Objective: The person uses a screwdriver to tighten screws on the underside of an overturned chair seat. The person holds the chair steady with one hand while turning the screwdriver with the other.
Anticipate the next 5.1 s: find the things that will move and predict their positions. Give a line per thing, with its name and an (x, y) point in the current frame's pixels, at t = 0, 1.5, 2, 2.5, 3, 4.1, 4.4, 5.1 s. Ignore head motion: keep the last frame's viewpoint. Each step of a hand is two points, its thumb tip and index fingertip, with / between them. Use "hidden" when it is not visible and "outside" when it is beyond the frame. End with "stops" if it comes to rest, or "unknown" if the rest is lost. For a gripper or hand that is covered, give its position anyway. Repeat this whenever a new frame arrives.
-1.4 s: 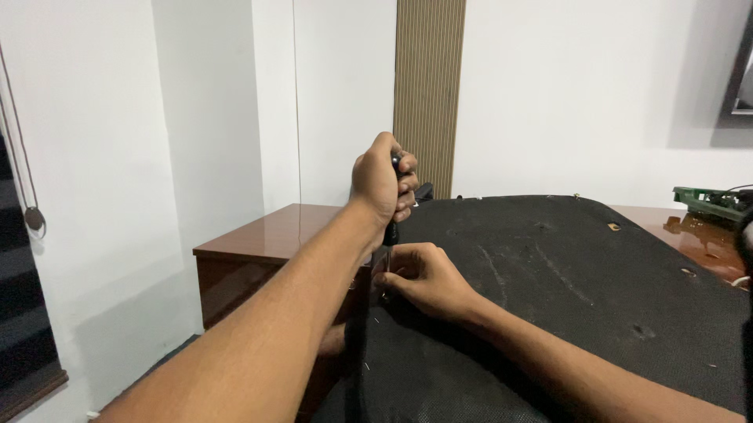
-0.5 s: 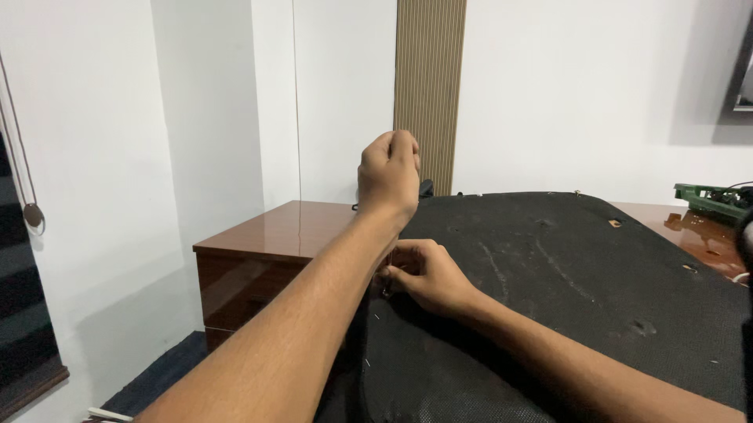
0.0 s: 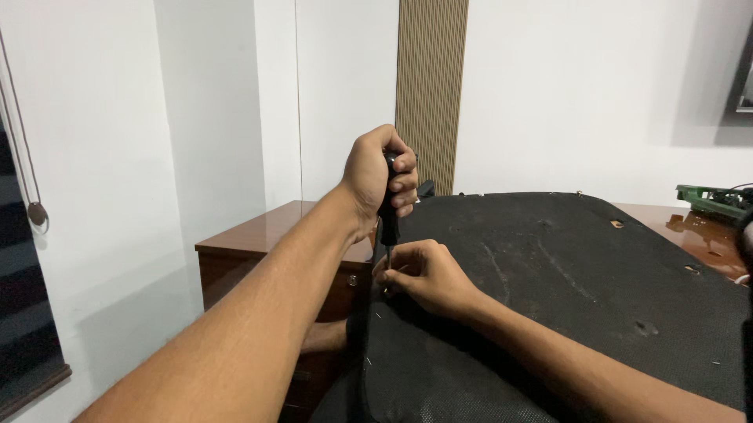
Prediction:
black-handled screwdriver: (389, 221) (396, 148) (394, 151) (377, 148) (382, 217) (409, 155) (401, 145) (394, 231)
left hand: (396, 142)/(391, 166) (421, 111)/(411, 141) (399, 142)/(394, 142) (385, 128)/(394, 167) (387, 133)/(380, 158) (439, 128)/(427, 166) (410, 139)/(407, 139) (406, 134)/(407, 165)
right hand: (385, 274)/(378, 274) (386, 278)/(382, 264) (379, 275)/(386, 263) (380, 279)/(382, 250) (386, 270)/(377, 261) (388, 269)/(387, 262) (385, 265)/(392, 264) (381, 272)/(389, 270)

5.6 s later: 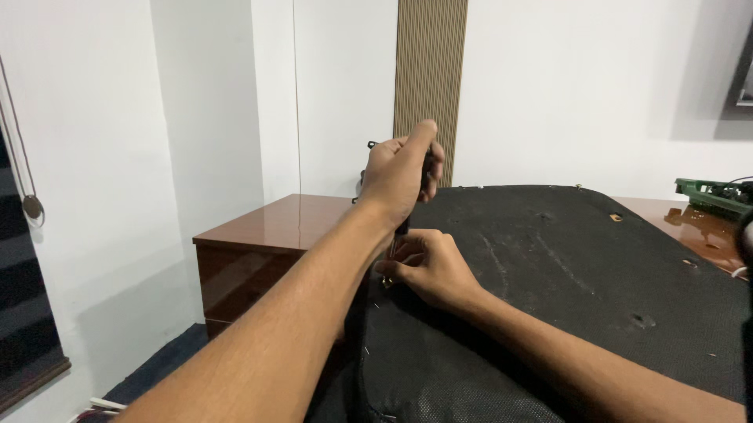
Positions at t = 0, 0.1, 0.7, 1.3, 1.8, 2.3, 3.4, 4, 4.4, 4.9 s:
black-handled screwdriver: (404, 224) (406, 144) (406, 154) (398, 155) (416, 152) (400, 153) (395, 220) (408, 151) (424, 171) (437, 209)
left hand: (437, 129)/(435, 163) (429, 120)/(428, 147) (435, 152)/(421, 151) (448, 149)/(419, 174) (438, 152)/(426, 124) (425, 127)/(410, 159) (407, 117)/(412, 143) (438, 136)/(432, 171) (414, 132)/(431, 162) (373, 291)/(378, 314)
right hand: (379, 266)/(385, 260) (380, 263)/(385, 256) (383, 264)/(385, 257) (380, 269)/(382, 260) (388, 260)/(394, 255) (382, 264)/(387, 262) (386, 255)/(381, 246) (387, 264)/(389, 261) (391, 256)/(390, 247) (395, 245)/(423, 222)

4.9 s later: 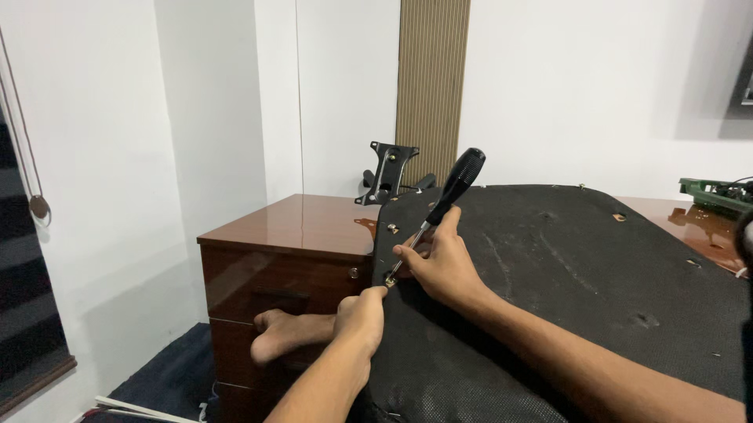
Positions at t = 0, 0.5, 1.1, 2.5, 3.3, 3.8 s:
black-handled screwdriver: (442, 208) (431, 201) (423, 201) (371, 176) (375, 163) (388, 179)
left hand: (378, 289)/(382, 312) (394, 282)/(378, 307) (393, 285)/(379, 309) (377, 188)/(380, 206) (386, 150)/(388, 168) (382, 132)/(392, 183)
right hand: (400, 244)/(428, 221) (413, 210)/(414, 198) (441, 142)/(435, 116) (388, 250)/(374, 234) (387, 267)/(383, 255) (386, 271)/(385, 262)

